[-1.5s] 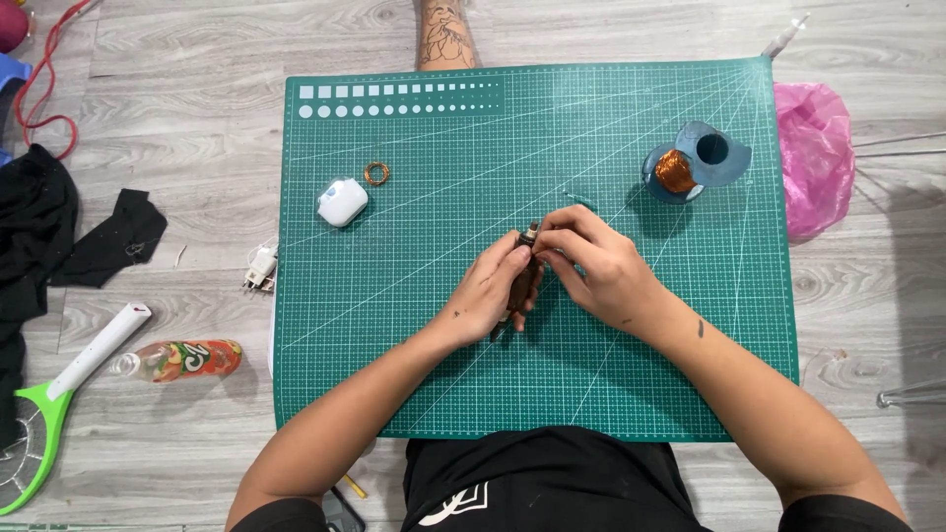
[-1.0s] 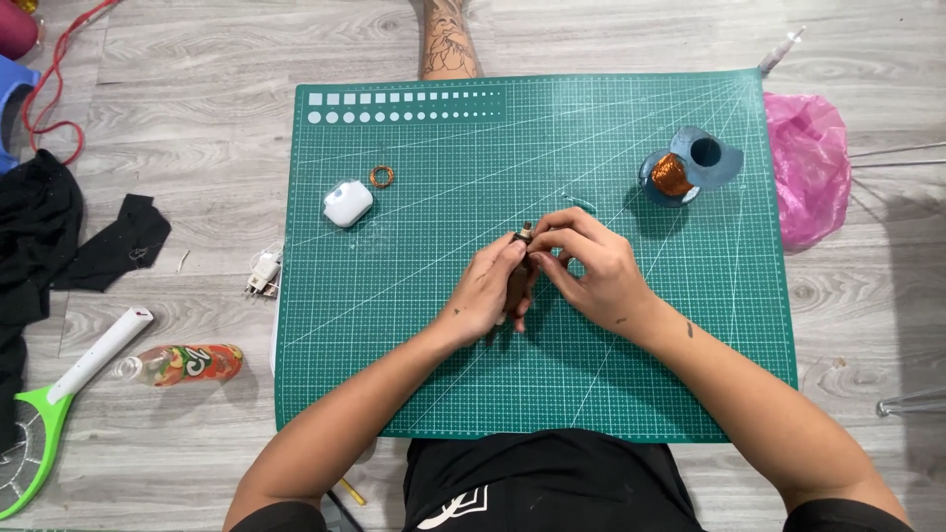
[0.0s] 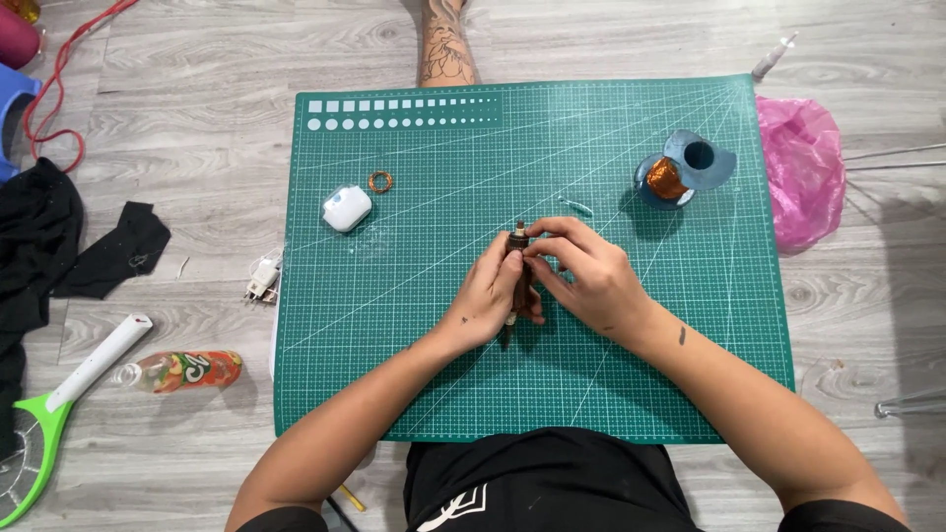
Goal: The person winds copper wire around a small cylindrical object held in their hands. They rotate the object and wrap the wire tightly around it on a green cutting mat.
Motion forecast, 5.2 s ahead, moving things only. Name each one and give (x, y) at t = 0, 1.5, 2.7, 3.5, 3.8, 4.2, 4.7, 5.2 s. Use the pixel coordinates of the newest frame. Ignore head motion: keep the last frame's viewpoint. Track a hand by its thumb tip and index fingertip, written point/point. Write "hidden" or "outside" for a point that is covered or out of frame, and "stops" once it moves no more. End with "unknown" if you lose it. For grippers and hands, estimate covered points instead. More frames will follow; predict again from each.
dark brown cylindrical motor armature with copper wire: (516, 281) (529, 280) (528, 277) (509, 253) (506, 243) (503, 233) (507, 240) (509, 246)
left hand: (512, 247)/(537, 259) (520, 248)/(541, 244) (526, 249)/(539, 253) (524, 241)/(525, 252) (527, 237)/(524, 248) (522, 225)/(524, 243) (520, 230)/(526, 253) (516, 250)/(527, 235)
right hand: (535, 249)/(530, 247) (543, 248)/(541, 243) (557, 236)/(551, 239) (551, 254)/(541, 258) (546, 244)/(536, 251) (558, 246)/(544, 244) (540, 241)/(538, 239) (540, 243)/(553, 221)

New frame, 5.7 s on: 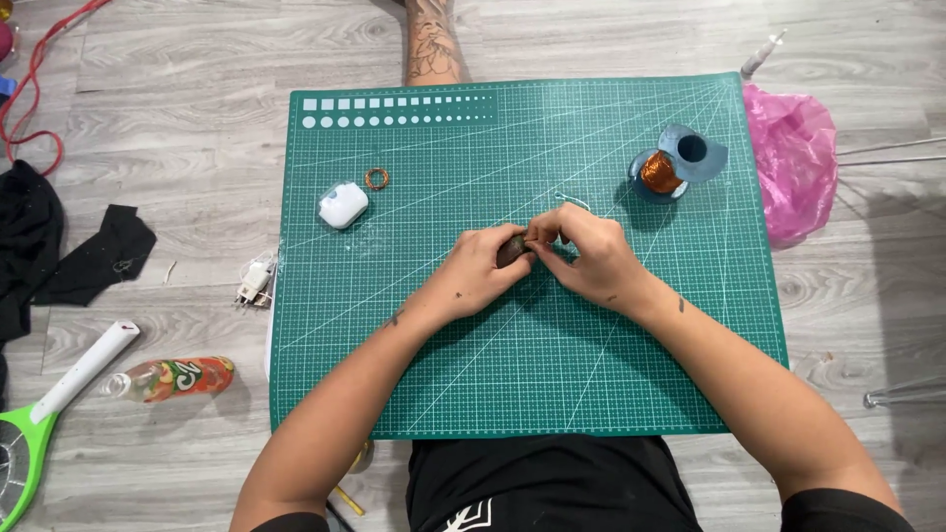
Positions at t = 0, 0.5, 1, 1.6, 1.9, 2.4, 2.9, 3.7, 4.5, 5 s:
dark brown cylindrical motor armature with copper wire: (510, 253) (516, 273) (507, 256) (505, 262) (512, 274) (513, 280) (514, 283) (508, 260) (510, 227) (521, 223)
left hand: (529, 259)/(526, 241) (541, 272)/(516, 283) (524, 255)/(527, 239) (521, 267)/(520, 244) (527, 278)/(522, 256) (534, 288)/(545, 274) (538, 295)/(536, 280) (522, 268)/(516, 238) (527, 235)/(516, 209) (510, 222)/(508, 202)
right hand: (535, 239)/(539, 240) (538, 239)/(530, 235) (556, 225)/(532, 216) (530, 250)/(531, 248) (536, 256)/(536, 256) (550, 271)/(548, 273) (549, 271)/(545, 280) (535, 253)/(540, 268) (515, 274)/(539, 222) (521, 249)/(533, 210)

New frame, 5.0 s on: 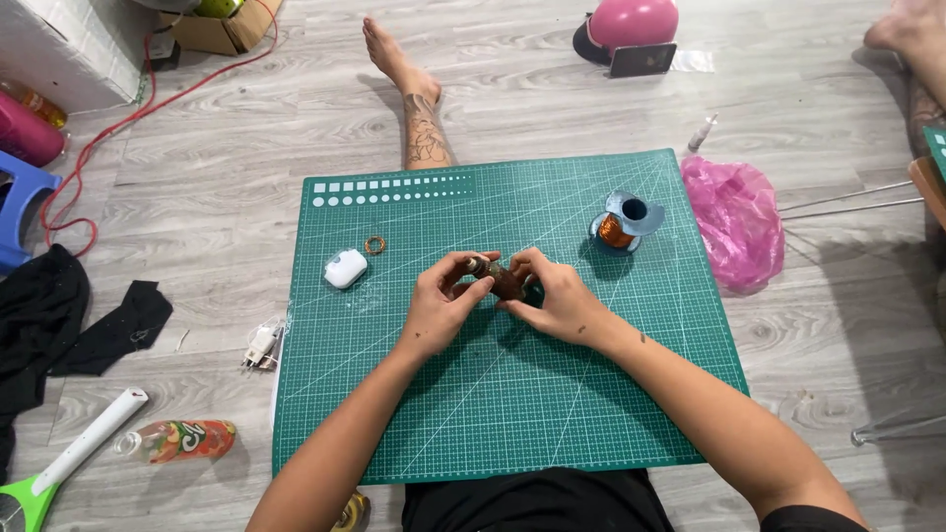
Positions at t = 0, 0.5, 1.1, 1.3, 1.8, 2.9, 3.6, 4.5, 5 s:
left hand: (492, 279)/(490, 264) (483, 286)/(480, 270) (484, 293)/(484, 277) (483, 298)/(483, 280) (475, 301)/(475, 271) (478, 293)/(471, 297) stops
right hand: (505, 304)/(512, 270) (520, 295)/(509, 261) (518, 298)/(516, 266) (521, 297)/(515, 265) (521, 297)/(515, 265) (503, 296)/(499, 265) (503, 292)/(508, 264) (499, 290)/(487, 268) (496, 285)/(483, 259)

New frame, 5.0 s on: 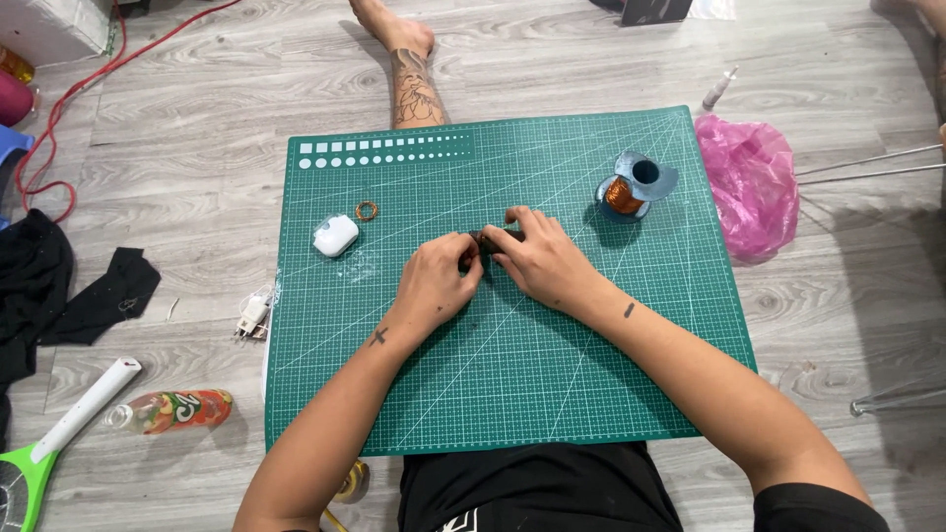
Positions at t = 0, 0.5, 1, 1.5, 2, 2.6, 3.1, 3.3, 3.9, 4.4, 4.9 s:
dark brown cylindrical motor armature with copper wire: (504, 239) (503, 238) (503, 233) (504, 232) (506, 239) (508, 243) (509, 247) (508, 246) (511, 246) (512, 257) (512, 266)
left hand: (472, 260)/(471, 264) (472, 258)/(470, 261) (471, 254)/(464, 245) (478, 245)/(475, 246) (483, 239)/(483, 243) (484, 244)/(487, 241) (484, 245)/(484, 245) (482, 245)/(482, 246) (488, 243)/(474, 227) (490, 271)/(496, 243) (486, 279)/(490, 256)
right hand: (496, 253)/(483, 224) (498, 252)/(483, 229) (502, 248)/(483, 220) (504, 245)/(485, 218) (497, 248)/(489, 214) (498, 247)/(498, 221) (497, 251)/(497, 227) (497, 253)/(494, 227) (505, 251)/(500, 230) (508, 267)/(493, 250) (505, 284)/(507, 247)

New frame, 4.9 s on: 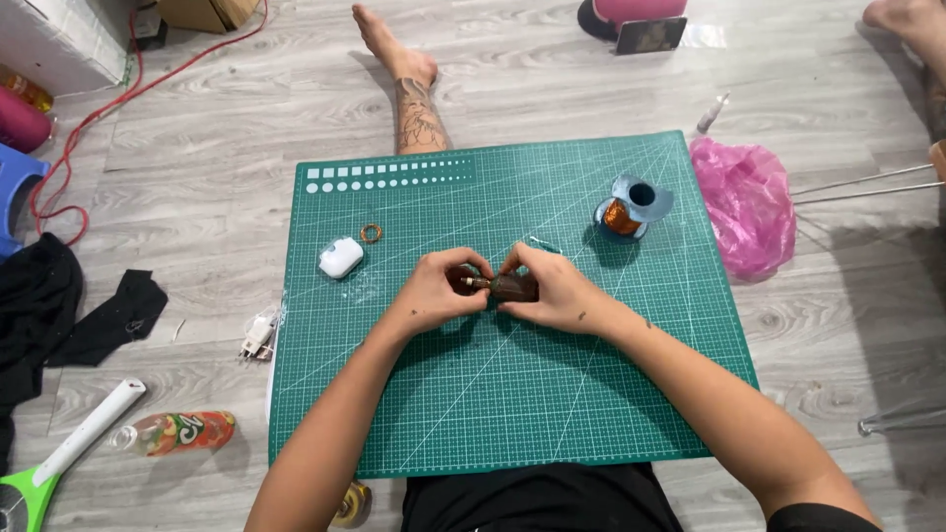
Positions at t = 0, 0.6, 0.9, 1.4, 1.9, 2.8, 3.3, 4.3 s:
left hand: (487, 300)/(490, 278) (496, 287)/(491, 277) (488, 292)/(492, 273) (488, 282)/(488, 275) (484, 280)/(486, 273) (489, 291)/(489, 292) (490, 284)/(508, 273) (486, 288)/(517, 275)
right hand: (505, 306)/(507, 269) (512, 295)/(510, 269) (513, 293)/(509, 271) (509, 288)/(507, 269) (506, 287)/(502, 266) (509, 295)/(505, 275) (511, 297)/(509, 279) (508, 299)/(519, 293)

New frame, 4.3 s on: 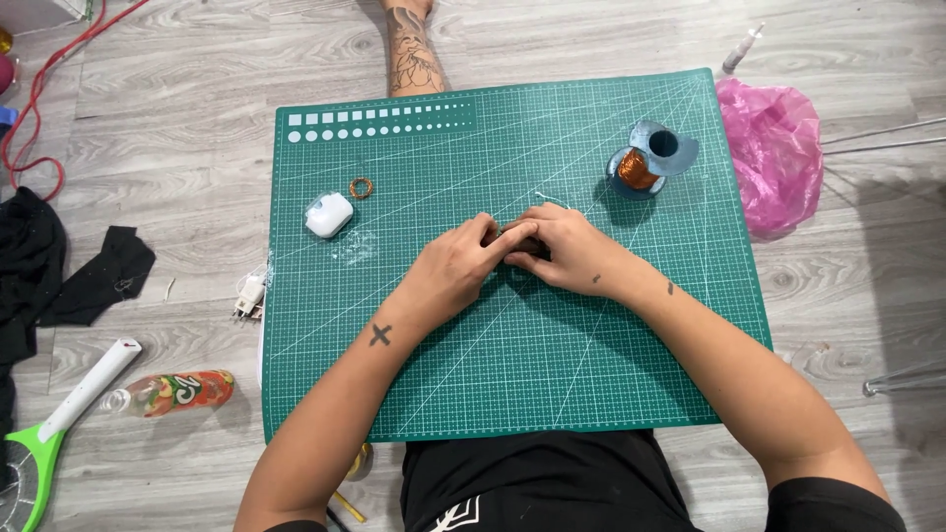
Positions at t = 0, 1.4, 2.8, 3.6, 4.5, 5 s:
dark brown cylindrical motor armature with copper wire: (522, 244) (523, 243) (519, 244) (520, 242) (515, 240) (513, 227)
left hand: (488, 246)/(522, 231) (485, 245)/(515, 219) (485, 259)/(492, 230) (488, 256)/(490, 231) (485, 245)/(490, 222) (482, 225)/(479, 226)
right hand: (512, 258)/(524, 252) (516, 257)/(517, 238) (519, 258)/(518, 228) (516, 258)/(512, 228) (520, 245)/(503, 231) (516, 234)/(507, 211)

